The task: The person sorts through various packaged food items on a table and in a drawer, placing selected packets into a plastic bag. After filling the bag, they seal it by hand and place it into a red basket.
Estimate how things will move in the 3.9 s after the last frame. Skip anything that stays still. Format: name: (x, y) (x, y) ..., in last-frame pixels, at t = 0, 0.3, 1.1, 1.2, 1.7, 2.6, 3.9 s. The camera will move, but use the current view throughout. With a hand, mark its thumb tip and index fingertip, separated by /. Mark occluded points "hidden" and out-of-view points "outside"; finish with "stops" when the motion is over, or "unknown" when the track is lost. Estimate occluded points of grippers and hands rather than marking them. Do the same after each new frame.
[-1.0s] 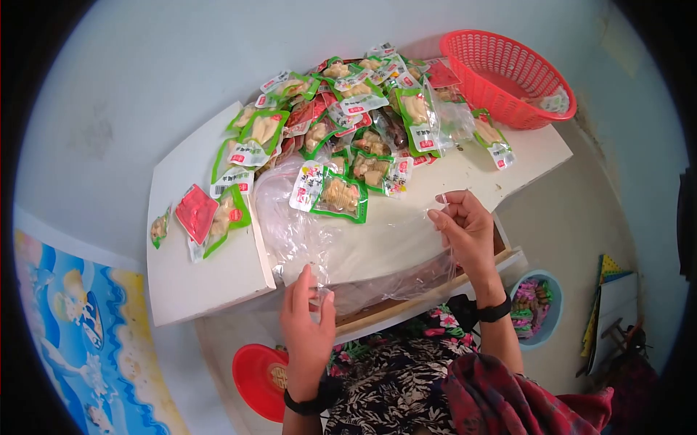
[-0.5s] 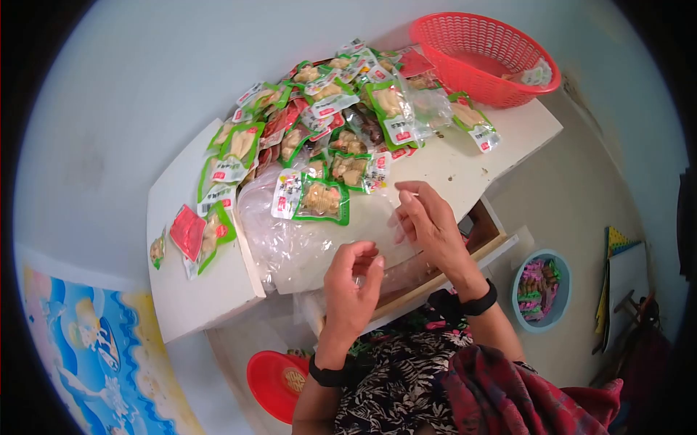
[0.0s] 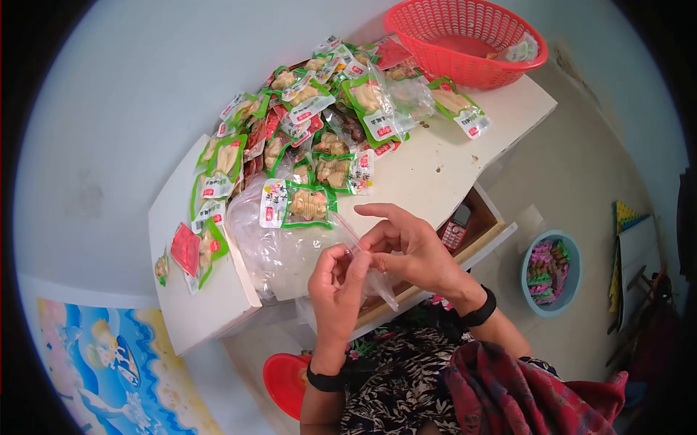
clear plastic zip bag: (351, 259) (350, 262) (354, 261) (363, 262) (383, 248) (373, 254) (334, 256)
green and white snack packet: (342, 173) (342, 173) (355, 184) (368, 181) (419, 212) (392, 242) (345, 258)
left hand: (362, 256)/(359, 250) (336, 259)/(339, 260) (355, 255)/(352, 262) (357, 248)/(352, 256) (368, 215)/(368, 221) (354, 221)/(362, 220) (410, 244)/(406, 227)
right hand: (367, 258)/(361, 217) (373, 232)/(371, 205) (375, 185)/(378, 176) (390, 182)/(391, 174) (441, 224)/(439, 208) (411, 248)/(406, 239) (396, 246)/(391, 234)

